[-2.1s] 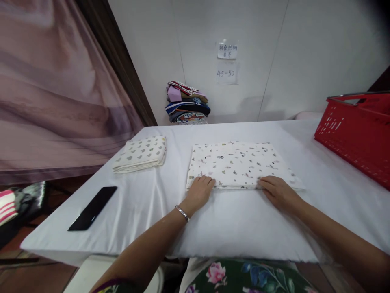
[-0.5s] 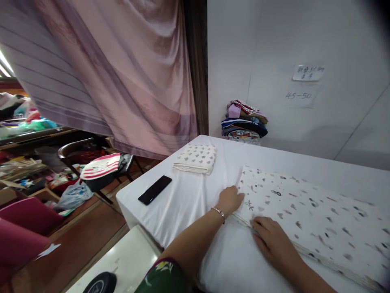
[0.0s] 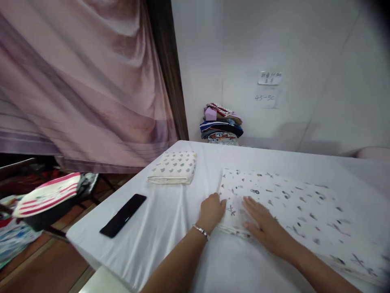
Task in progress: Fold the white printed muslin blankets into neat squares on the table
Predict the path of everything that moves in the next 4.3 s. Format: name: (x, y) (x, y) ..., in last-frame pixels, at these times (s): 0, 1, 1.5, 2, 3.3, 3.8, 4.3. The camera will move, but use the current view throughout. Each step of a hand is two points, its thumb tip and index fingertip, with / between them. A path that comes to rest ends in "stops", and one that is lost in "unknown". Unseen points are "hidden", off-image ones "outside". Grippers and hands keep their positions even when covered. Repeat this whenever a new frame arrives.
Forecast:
white muslin blanket with small mixed prints: (282, 213) (282, 206) (293, 212) (311, 207) (330, 211) stops
left hand: (224, 201)/(218, 200) (226, 195)/(222, 196) (309, 189)/(300, 175) (378, 238)/(352, 218) (351, 255)/(333, 227) (323, 250)/(336, 238) (324, 250)/(336, 240)

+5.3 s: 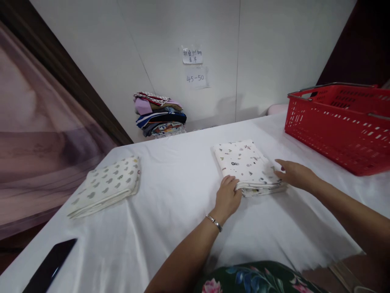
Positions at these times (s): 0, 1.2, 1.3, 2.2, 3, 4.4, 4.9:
white muslin blanket with small mixed prints: (246, 165) (247, 167) (246, 167) (243, 168) (245, 169) (211, 177) (201, 180)
left hand: (237, 190)/(241, 182) (240, 191)/(240, 182) (239, 193)/(237, 182) (234, 196)/(233, 180) (235, 200)/(236, 191) (180, 170)/(178, 164) (239, 193)/(235, 183)
right hand: (274, 172)/(273, 162) (257, 184)/(249, 177) (257, 185)/(249, 177) (268, 191)/(263, 181) (272, 176)/(270, 172) (241, 170)/(241, 166) (243, 186)/(240, 184)

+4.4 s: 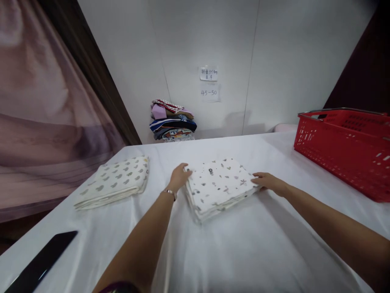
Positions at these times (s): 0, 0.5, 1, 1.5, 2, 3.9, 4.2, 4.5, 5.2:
white muslin blanket with small mixed prints: (220, 184) (211, 185) (211, 185) (212, 186) (213, 185) (228, 193) (230, 191) (222, 194) (218, 198)
left hand: (190, 173)/(188, 167) (250, 202)/(246, 192) (247, 193)/(245, 192) (250, 197)/(247, 194) (251, 198)/(251, 192) (180, 188)/(182, 179) (186, 187)/(191, 178) (186, 183)/(190, 177) (188, 184)/(190, 179)
right hand: (251, 180)/(251, 176) (253, 196)/(250, 194) (251, 200)/(248, 196) (255, 200)/(253, 200) (259, 199)/(258, 203) (252, 187)/(252, 184) (197, 184)/(197, 187) (191, 180)/(193, 182) (192, 176)/(192, 179)

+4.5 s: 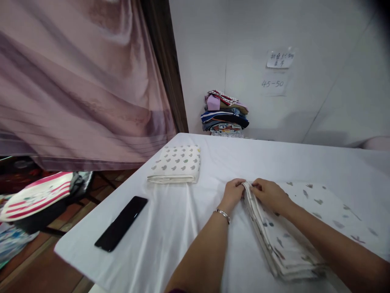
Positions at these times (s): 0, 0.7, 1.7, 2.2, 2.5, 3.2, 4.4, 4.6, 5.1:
white muslin blanket with small mixed prints: (300, 221) (294, 225) (293, 222) (297, 219) (297, 220) (297, 221) (291, 214) (289, 212) (282, 211)
left hand: (243, 187)/(247, 181) (246, 189)/(249, 184) (246, 186)/(244, 176) (242, 186)/(246, 182) (243, 186)/(247, 183) (241, 188)/(246, 183) (239, 183)/(241, 179) (237, 181)/(239, 176) (234, 183)/(235, 179)
right hand: (252, 187)/(253, 189) (252, 181)/(251, 185) (247, 182)/(246, 184) (254, 214)/(255, 209) (260, 226)/(262, 224) (260, 227)/(262, 230) (273, 274)/(266, 268) (271, 275)/(265, 269) (366, 242)/(358, 227)

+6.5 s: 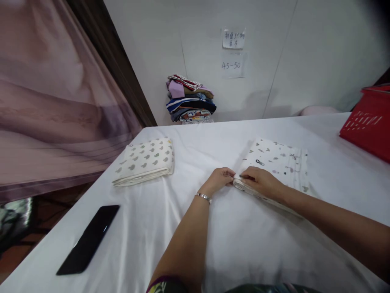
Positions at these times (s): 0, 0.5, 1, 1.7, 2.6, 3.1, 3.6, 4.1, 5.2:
right hand: (243, 180)/(242, 182) (239, 184)/(235, 178) (237, 183)/(234, 181) (253, 190)/(248, 183) (247, 185)/(244, 181) (241, 183)/(238, 178) (241, 182)/(237, 179) (241, 190)/(234, 184) (281, 201)/(276, 199)

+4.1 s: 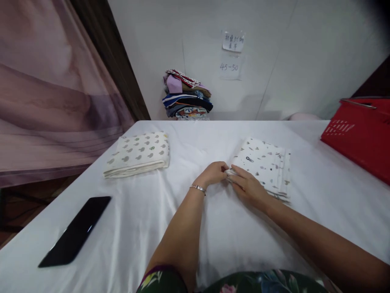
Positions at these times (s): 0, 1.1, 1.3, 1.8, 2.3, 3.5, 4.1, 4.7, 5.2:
white muslin blanket with small mixed prints: (261, 168) (262, 167) (262, 166) (263, 167) (263, 166) (252, 161) stops
left hand: (226, 176)/(229, 174) (235, 176)/(237, 173) (234, 175)/(235, 176) (235, 179)/(237, 177) (239, 184)/(239, 181) (231, 174)/(239, 172) (251, 188)/(249, 184) (252, 186)/(250, 189) (250, 195)/(252, 186)
right hand: (235, 183)/(228, 178) (271, 193)/(266, 191) (272, 192)/(268, 192) (276, 199)/(269, 194) (278, 202)/(270, 196) (285, 180)/(278, 172) (280, 171)/(271, 169) (278, 172)/(270, 171) (291, 163)/(285, 160)

